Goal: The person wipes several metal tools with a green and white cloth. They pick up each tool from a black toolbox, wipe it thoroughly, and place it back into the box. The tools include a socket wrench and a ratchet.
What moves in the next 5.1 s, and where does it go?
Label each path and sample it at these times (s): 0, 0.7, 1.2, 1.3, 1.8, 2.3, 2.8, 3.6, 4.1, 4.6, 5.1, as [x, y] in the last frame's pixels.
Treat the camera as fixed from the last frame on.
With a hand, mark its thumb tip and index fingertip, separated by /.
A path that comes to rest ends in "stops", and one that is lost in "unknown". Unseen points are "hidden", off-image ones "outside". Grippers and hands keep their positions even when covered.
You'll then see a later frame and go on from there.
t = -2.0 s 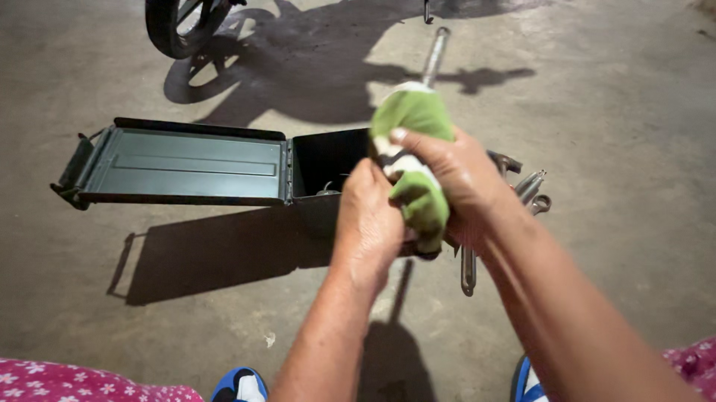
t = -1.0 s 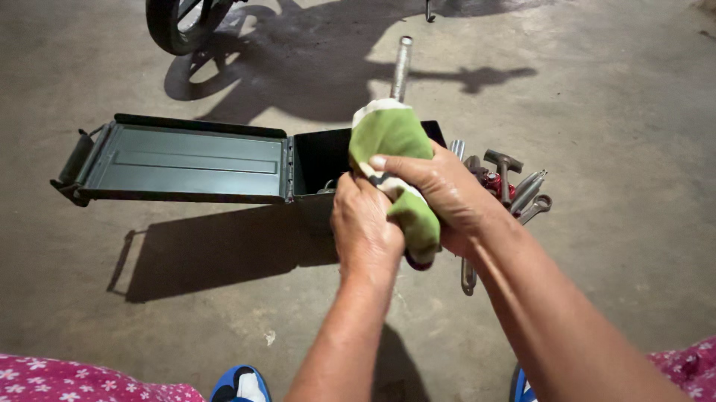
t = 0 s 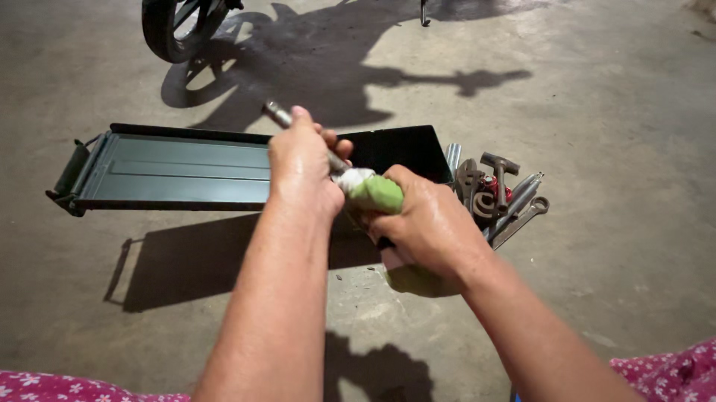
green and white cloth: [389, 218] [425, 217] [430, 199] [443, 195] [450, 181] [418, 230] [412, 226] [402, 210] [402, 156] [445, 159] [489, 137]
long steel socket extension bar: [333, 162] [312, 162] [320, 147] [331, 153] [335, 151] [305, 123] [319, 106] [349, 108] [384, 139] [425, 147] [447, 168]
left hand: [294, 111]/[320, 127] [196, 97]/[240, 109] [292, 120]/[313, 126] [291, 125]/[314, 126] [292, 134]/[309, 133] [304, 103]/[321, 111] [319, 88]/[338, 94] [353, 99]/[374, 108] [392, 142]/[413, 147] [416, 146]/[430, 174] [446, 200]/[441, 221]
right hand: [372, 228]/[383, 203] [404, 192]/[395, 196] [431, 164]/[407, 173] [438, 159]/[410, 164] [450, 144]/[423, 150] [384, 211]/[375, 194] [381, 183]/[371, 196] [380, 159]/[368, 150] [390, 107]/[401, 100] [429, 103]/[422, 103] [498, 74]/[471, 94]

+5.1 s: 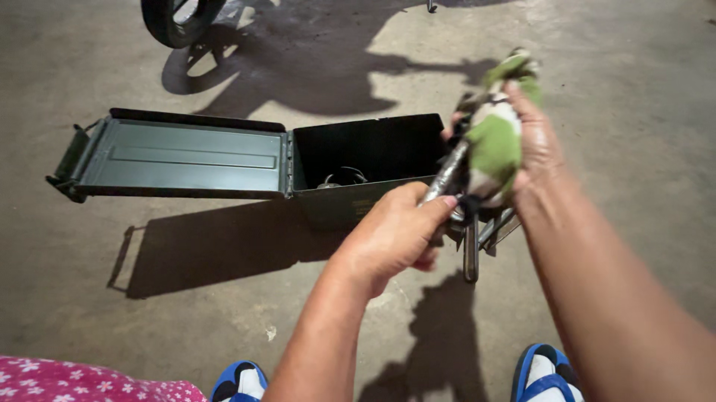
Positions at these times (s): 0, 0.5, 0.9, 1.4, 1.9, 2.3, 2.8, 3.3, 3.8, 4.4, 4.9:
green and white cloth: [494, 134] [428, 172] [451, 141] [494, 126] [501, 136] [457, 149] [433, 174] [467, 190] [502, 193] [522, 214] [511, 236]
long steel socket extension bar: [453, 165] [420, 163] [432, 150] [438, 183] [457, 168] [443, 141] [437, 124] [479, 95] [513, 69] [516, 114] [494, 142]
left hand: [453, 198]/[447, 219] [405, 198]/[398, 189] [425, 188]/[407, 191] [412, 230]/[404, 249] [435, 203]/[426, 237] [430, 168]/[435, 207] [396, 145]/[410, 183] [436, 137]/[443, 159] [486, 159]/[486, 181] [516, 196]/[518, 201] [509, 203]/[505, 210]
right hand: [506, 70]/[477, 90] [401, 150]/[394, 153] [438, 105]/[430, 113] [491, 91]/[481, 101] [542, 110]/[489, 115] [464, 106]/[443, 124] [414, 159]/[411, 147] [452, 154]/[438, 158] [493, 163]/[485, 162] [514, 201]/[518, 202] [498, 224]/[513, 220]

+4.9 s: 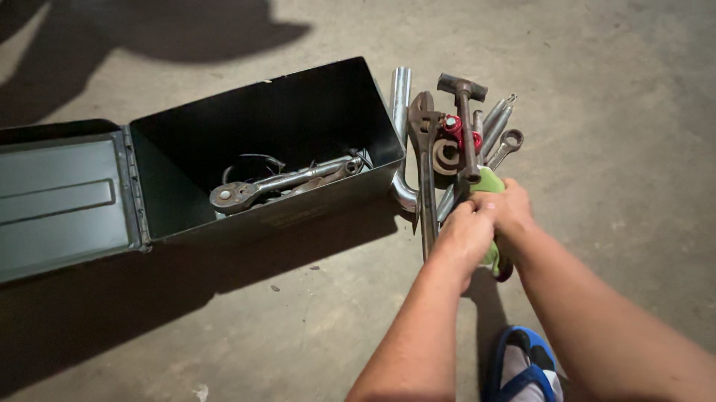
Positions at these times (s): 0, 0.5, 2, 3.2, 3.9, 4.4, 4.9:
green and white cloth: [489, 214] [476, 219] [467, 238] [469, 206] [318, 149] [300, 164] [289, 166]
long steel socket extension bar: [478, 168] [470, 158] [476, 148] [472, 214] stops
rusty T-shaped hammer: [465, 123] [465, 123] [442, 121] [448, 120] [430, 124] stops
left hand: [492, 202]/[484, 200] [481, 204]/[479, 204] [437, 179]/[430, 176] [450, 192]/[449, 182] [294, 142]/[306, 128] [285, 166]/[287, 161] [301, 188]/[272, 168]
right hand: [473, 201]/[491, 191] [461, 205]/[471, 194] [462, 226]/[465, 214] [460, 183]/[485, 175] [297, 119]/[316, 107] [285, 134]/[313, 113] [276, 140]/[304, 117]

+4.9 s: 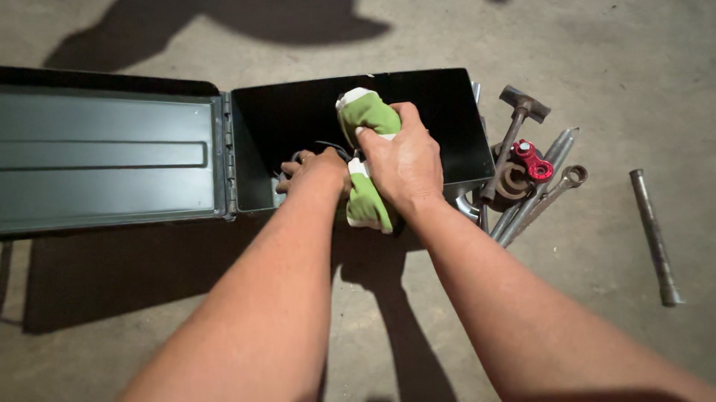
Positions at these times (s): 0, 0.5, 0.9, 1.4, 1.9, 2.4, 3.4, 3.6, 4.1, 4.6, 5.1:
green and white cloth: [365, 156] [364, 158] [362, 158] [361, 156] [363, 156] [398, 126] [580, 186] [584, 156] [709, 75] outside [698, 141]
chrome ratchet wrench: hidden hidden hidden hidden hidden [361, 144] [609, 89] [646, 93] [664, 140] [629, 201] [543, 182]
left hand: [359, 179]/[329, 154] [345, 179]/[321, 167] [322, 177]/[312, 163] [322, 181]/[312, 163] [331, 182]/[325, 169] [367, 162]/[330, 149] [533, 303]/[440, 216] [553, 342]/[460, 258] outside/[497, 316] outside outside/[278, 209]
right hand: [362, 129]/[387, 111] [361, 133]/[388, 114] [361, 133]/[386, 112] [360, 132]/[386, 112] [361, 130]/[388, 112] [401, 90]/[414, 88] [607, 122]/[575, 64] [672, 28]/[601, 21] outside outside outside/[648, 113]

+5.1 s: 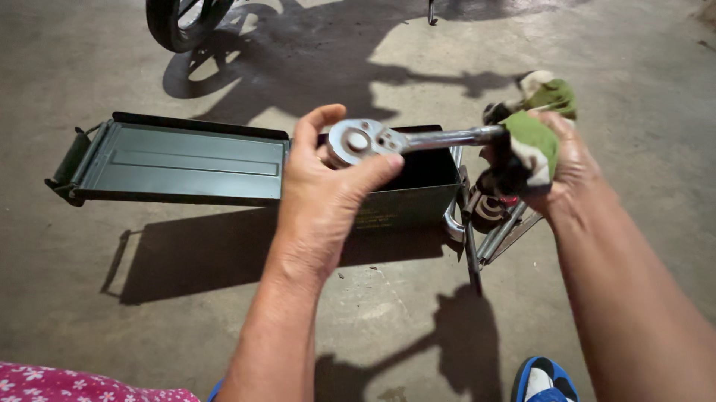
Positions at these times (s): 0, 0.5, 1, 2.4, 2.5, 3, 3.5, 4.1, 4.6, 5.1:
green and white cloth: [528, 134] [508, 197] [434, 217] [405, 239] [410, 238] [450, 205] [458, 214] [435, 247] [426, 138] [379, 130]
chrome ratchet wrench: [442, 138] [380, 140] [364, 158] [369, 210] [368, 209] [381, 219] [321, 206] [313, 190] [348, 224] [399, 236]
left hand: [397, 164]/[342, 109] [324, 108]/[321, 116] [343, 111]/[338, 136] [359, 170]/[381, 166] [358, 171]/[381, 170] [348, 166]/[382, 175] [272, 156]/[304, 163] [238, 155]/[274, 153] [320, 155]/[343, 156] [394, 178]/[412, 185]
right hand: [533, 115]/[507, 126] [489, 174]/[477, 170] [399, 206]/[378, 178] [367, 183]/[367, 173] [381, 191]/[380, 175] [441, 155]/[414, 155] [441, 165]/[420, 160] [409, 230]/[391, 214] [418, 81]/[419, 70] [356, 99]/[360, 88]

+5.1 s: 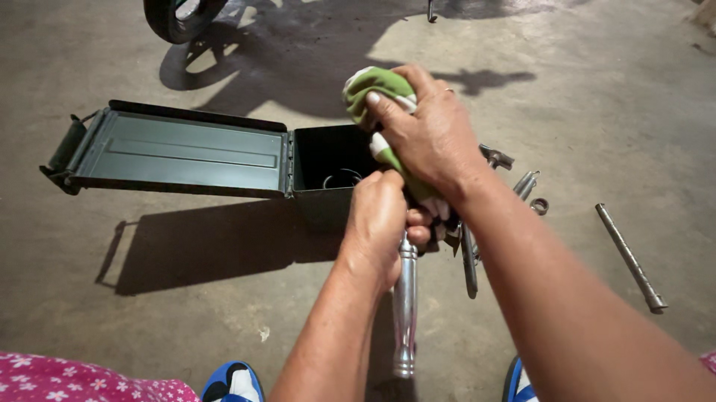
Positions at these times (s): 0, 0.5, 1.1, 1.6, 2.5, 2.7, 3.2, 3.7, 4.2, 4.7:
green and white cloth: [389, 128] [409, 131] [380, 138] [411, 121] [393, 135] [406, 129] [450, 140] [402, 144] [442, 152] [416, 145]
chrome ratchet wrench: [405, 234] [413, 242] [389, 235] [405, 240] [399, 245] stops
left hand: [402, 177]/[420, 184] [406, 173]/[422, 190] [389, 164]/[404, 175] [402, 161]/[422, 178] [398, 180]/[407, 190] [402, 169]/[418, 188] [416, 167]/[426, 191] [408, 183]/[419, 178] [421, 188]/[429, 187] [410, 186]/[425, 178]
right hand: [369, 97]/[372, 86] [405, 85]/[404, 89] [383, 128]/[379, 97] [417, 78]/[410, 97] [388, 111]/[388, 98] [404, 100]/[410, 96] [471, 80]/[440, 98] [398, 128]/[394, 86] [430, 109]/[431, 91] [420, 117]/[424, 87]

